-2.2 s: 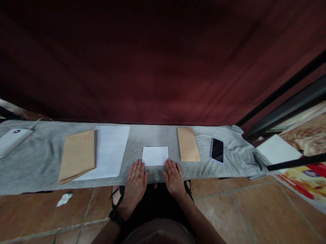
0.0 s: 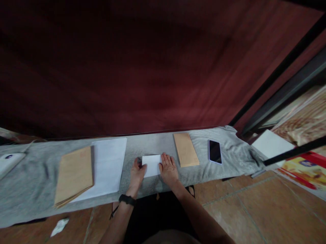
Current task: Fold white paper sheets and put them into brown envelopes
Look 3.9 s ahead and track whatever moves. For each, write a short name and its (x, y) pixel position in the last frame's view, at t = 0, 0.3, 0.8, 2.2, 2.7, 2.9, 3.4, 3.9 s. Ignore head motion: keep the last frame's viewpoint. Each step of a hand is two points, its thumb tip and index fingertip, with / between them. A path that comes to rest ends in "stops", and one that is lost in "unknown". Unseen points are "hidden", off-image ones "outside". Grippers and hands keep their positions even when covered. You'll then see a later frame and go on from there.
folded white paper sheet: (153, 165) (154, 164) (150, 160) (157, 169) (158, 169) (158, 169) (158, 167) (161, 160)
left hand: (146, 165)/(143, 159) (147, 164)/(146, 164) (158, 173)/(160, 165) (150, 174)/(149, 163) (148, 174)/(146, 165) (148, 172)/(147, 165) (150, 171)/(149, 166) (155, 171)/(149, 166)
right hand: (160, 165)/(162, 156) (161, 164)/(161, 156) (160, 161)/(155, 163) (163, 172)/(164, 161) (166, 173)/(169, 162) (166, 173)/(169, 162) (162, 177)/(164, 164) (166, 162)/(162, 163)

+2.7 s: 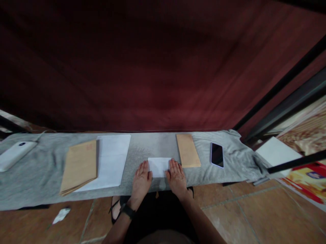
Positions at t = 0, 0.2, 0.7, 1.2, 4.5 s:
folded white paper sheet: (159, 167) (159, 167) (160, 166) (161, 159) (157, 166)
left hand: (149, 172)/(148, 163) (150, 169)/(149, 162) (152, 168)/(151, 163) (156, 169)/(151, 163) (154, 191)/(153, 193)
right hand: (167, 172)/(170, 161) (167, 172)/(170, 161) (163, 176)/(166, 163) (168, 161)/(164, 161) unknown

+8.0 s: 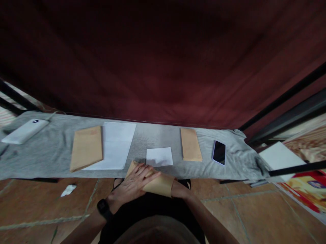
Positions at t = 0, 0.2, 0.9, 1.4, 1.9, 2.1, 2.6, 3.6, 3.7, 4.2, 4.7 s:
folded white paper sheet: (159, 157) (159, 157) (159, 156) (175, 154) (167, 163) (166, 162) (165, 161) (162, 159) (162, 159) stops
brown envelope: (150, 179) (141, 173) (127, 169) (127, 169) (128, 170) (128, 170) (128, 168) (139, 168) (140, 168) stops
left hand: (142, 185)/(159, 173) (135, 180)/(148, 166) (128, 176)/(130, 158) (129, 177)/(131, 158) (129, 177)/(133, 159) (130, 177)/(133, 159) (130, 177)/(132, 158) (141, 176)/(144, 158) (141, 176)/(145, 158) stops

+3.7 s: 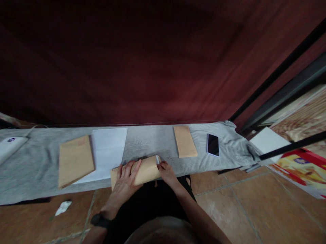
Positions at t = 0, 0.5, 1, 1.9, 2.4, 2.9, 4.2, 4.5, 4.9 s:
brown envelope: (135, 172) (136, 171) (137, 171) (137, 160) (141, 155) (150, 152) stops
left hand: (138, 180)/(139, 161) (140, 179)/(140, 161) (140, 178)/(142, 161) (137, 171)/(134, 169) (147, 164)/(145, 161) (150, 158)/(146, 151) (155, 168)/(157, 157) (152, 177)/(156, 167) (151, 172)/(154, 169)
right hand: (158, 165)/(155, 170) (158, 167)/(156, 167) (160, 166)/(161, 160) (157, 165)/(158, 164) (161, 161)/(159, 162) (164, 161)/(159, 154) (161, 165)/(156, 160) (161, 166)/(156, 162) (160, 168)/(156, 167)

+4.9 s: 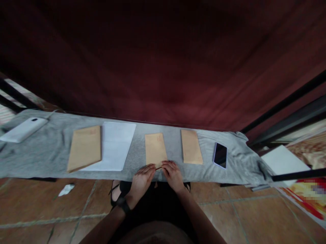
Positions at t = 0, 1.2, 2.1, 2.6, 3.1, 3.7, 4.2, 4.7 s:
left hand: (153, 172)/(157, 170) (151, 175)/(155, 171) (151, 174)/(154, 172) (151, 174)/(154, 172) (151, 171)/(154, 169) (150, 172)/(153, 170) (148, 170)/(150, 168) (152, 165)/(145, 154)
right hand: (163, 169)/(160, 168) (164, 170)/(162, 162) (147, 153)/(143, 146) (149, 167)/(144, 160) (160, 166)/(156, 166) (156, 180)/(153, 169) (164, 175)/(162, 167) (161, 172)/(160, 166)

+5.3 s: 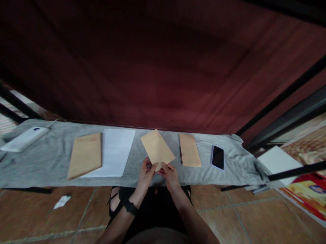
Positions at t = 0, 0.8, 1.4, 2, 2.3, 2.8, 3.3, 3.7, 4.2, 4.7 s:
right hand: (163, 161)/(161, 167) (158, 174)/(156, 165) (158, 149)/(157, 142) (152, 149)/(150, 142) (150, 156)/(147, 149) (150, 174)/(147, 165) (151, 183)/(150, 172) (151, 183)/(149, 171) (153, 183)/(154, 172) (161, 180)/(160, 170)

